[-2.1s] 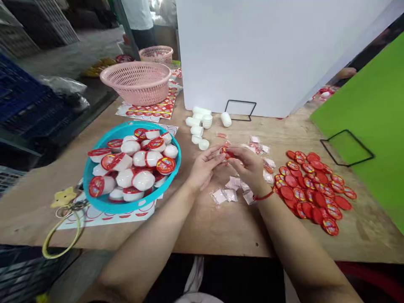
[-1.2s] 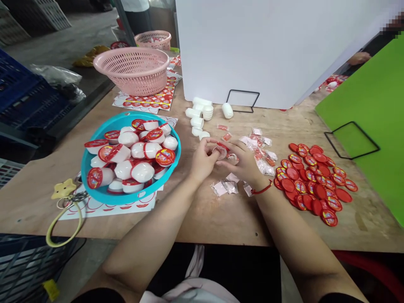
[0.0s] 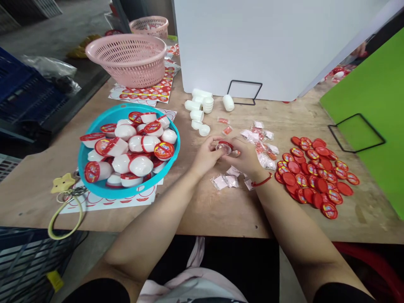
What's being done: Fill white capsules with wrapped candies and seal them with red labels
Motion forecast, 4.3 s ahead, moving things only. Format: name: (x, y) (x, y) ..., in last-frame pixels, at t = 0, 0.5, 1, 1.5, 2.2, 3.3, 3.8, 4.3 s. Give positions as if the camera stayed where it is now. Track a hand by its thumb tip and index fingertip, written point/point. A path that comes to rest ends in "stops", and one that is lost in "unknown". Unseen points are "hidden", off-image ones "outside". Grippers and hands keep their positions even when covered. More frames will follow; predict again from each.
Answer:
white capsule cup: (223, 150) (222, 153) (223, 152) (227, 145) (230, 144) (193, 139) (101, 108) hidden
red labelled lid: (225, 145) (222, 148) (223, 148) (229, 141) (232, 139) (193, 130) (100, 100) hidden
right hand: (219, 154)/(219, 144) (215, 159)/(215, 145) (219, 157)/(216, 146) (225, 152)/(223, 139) (226, 151)/(226, 142) (194, 149)/(201, 131) (109, 113)/(98, 102) (208, 105)/(201, 96)

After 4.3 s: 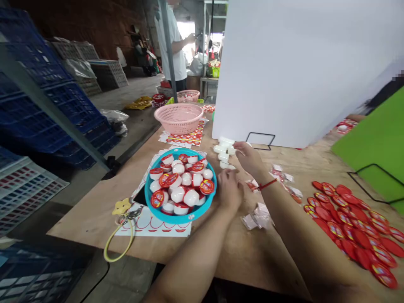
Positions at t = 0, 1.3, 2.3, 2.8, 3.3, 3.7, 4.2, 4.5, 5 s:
white capsule cup: hidden (244, 184) (248, 184) (249, 185) (255, 188) (253, 189) (253, 191) (254, 189) (257, 186)
red labelled lid: hidden hidden hidden (295, 172) (263, 176) (254, 184) (255, 185) (255, 184) (258, 181)
left hand: (240, 182)/(239, 172) (252, 193)/(253, 178) (258, 184)/(249, 175) (256, 182)/(253, 175) (259, 182)/(252, 173) (255, 186)/(250, 176) (255, 186)/(250, 177) (259, 187)/(251, 178) (261, 183)/(255, 177)
right hand: (238, 153)/(232, 146) (256, 184)/(253, 181) (314, 185)/(314, 178) (289, 173)/(288, 165) (265, 181)/(262, 174) (251, 200)/(250, 181) (252, 193)/(248, 183) (253, 191)/(249, 182) (254, 190)/(252, 180)

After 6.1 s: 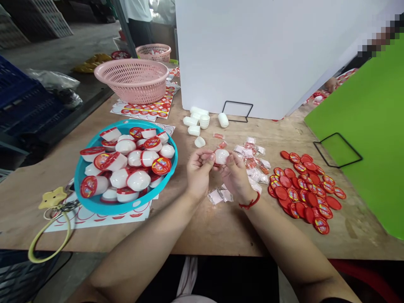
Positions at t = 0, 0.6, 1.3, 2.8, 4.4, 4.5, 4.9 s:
red labelled lid: (219, 164) (220, 151) (221, 155) hidden hidden hidden hidden
white capsule cup: (200, 142) (200, 142) (200, 142) (200, 142) (211, 153) (215, 156) (218, 162)
red wrapped candy: (222, 145) hidden hidden hidden (221, 151) (219, 156) (220, 158)
left hand: (218, 154)/(211, 154) (234, 165)/(227, 147) (220, 151)/(220, 153) (205, 159)/(205, 147) (211, 148)/(210, 145) (218, 150)/(218, 148) (226, 161)/(226, 153)
right hand: (229, 155)/(222, 152) (229, 157)/(227, 150) (216, 165)/(222, 149) (196, 122)/(192, 110) (221, 151)/(217, 146) (221, 156)/(219, 151) (224, 158)/(222, 158)

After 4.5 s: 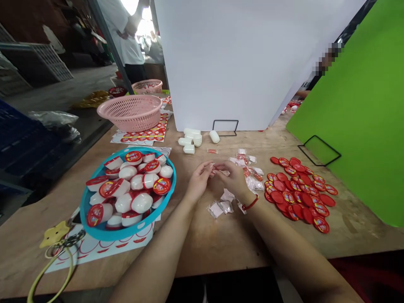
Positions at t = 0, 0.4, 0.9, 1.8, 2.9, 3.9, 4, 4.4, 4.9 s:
white capsule cup: (210, 170) (213, 175) (202, 171) (215, 174) (212, 172) (218, 182) (219, 180) (221, 178) (214, 181)
pale pink candy packet: hidden hidden (219, 205) (215, 172) (213, 171) hidden hidden hidden hidden
red labelled lid: hidden hidden hidden hidden (273, 165) (217, 177) (217, 175) (221, 173) (214, 175)
left hand: (211, 164)/(212, 163) (220, 173)/(219, 166) (208, 169)/(202, 166) (220, 180)/(220, 167) (217, 172)/(208, 168) (218, 183)/(214, 166) (218, 180)/(215, 166) (222, 176)/(219, 167) (220, 179)/(215, 168)
right hand: (215, 169)/(213, 165) (218, 171)/(217, 171) (214, 213)/(214, 209) (219, 174)/(217, 175) (267, 174)/(271, 167) (213, 190)/(210, 177) (212, 190)/(212, 176) (215, 179)/(215, 170) (210, 190)/(208, 173)

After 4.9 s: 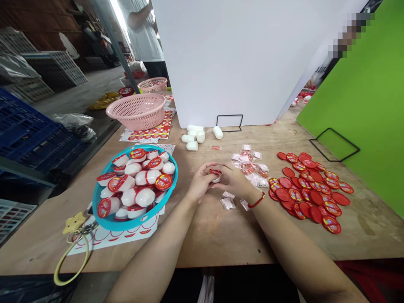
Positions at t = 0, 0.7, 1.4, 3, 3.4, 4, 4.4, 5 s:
white capsule cup: (215, 178) (222, 172) (218, 171) hidden hidden hidden hidden hidden
white capsule cup: hidden hidden hidden hidden (187, 147) (197, 160) (205, 167) (206, 171)
white capsule cup: hidden hidden hidden hidden (193, 146) (203, 157) (224, 165) (222, 170)
white capsule cup: hidden hidden hidden hidden (191, 146) (199, 158) (207, 167) (211, 170)
right hand: (211, 186)/(209, 170) (216, 178)/(220, 173) (219, 175)/(221, 175) (205, 151)/(202, 140) (204, 156)/(204, 144) (203, 156)/(200, 153) (224, 155)/(221, 162) (211, 167)/(210, 165)

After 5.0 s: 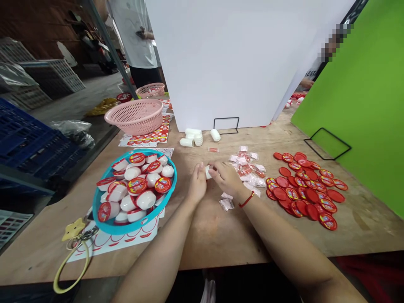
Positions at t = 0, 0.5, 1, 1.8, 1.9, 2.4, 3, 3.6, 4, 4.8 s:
white capsule cup: (205, 173) (197, 164) (205, 174) hidden hidden hidden hidden hidden hidden (196, 172)
white capsule cup: (220, 171) (219, 175) (219, 175) (217, 173) (215, 172) (212, 166) (210, 168) (209, 173) (212, 173) (218, 171)
white capsule cup: (209, 172) (226, 162) (217, 163) stops
red wrapped candy: hidden hidden hidden (230, 170) (231, 170) (226, 163) (214, 168) (210, 174) (212, 173) hidden
red labelled lid: hidden hidden hidden hidden hidden hidden hidden (273, 183) (261, 169) (221, 168)
left hand: (202, 162)/(207, 169) (200, 161)/(198, 160) (209, 178)/(206, 175) (217, 180)/(215, 170) (215, 178)/(214, 168) (213, 174)/(213, 162) (215, 168)/(214, 162) (212, 167)/(211, 165) (213, 168)/(213, 167) (217, 171)/(220, 164)
right hand: (209, 169)/(208, 167) (223, 160)/(220, 150) (229, 160)/(225, 157) (231, 171)/(230, 169) (231, 171)/(231, 170) (225, 165)/(226, 162) (214, 169)/(212, 167) (273, 192)/(268, 182) (256, 175)/(252, 167) (221, 175)/(217, 164)

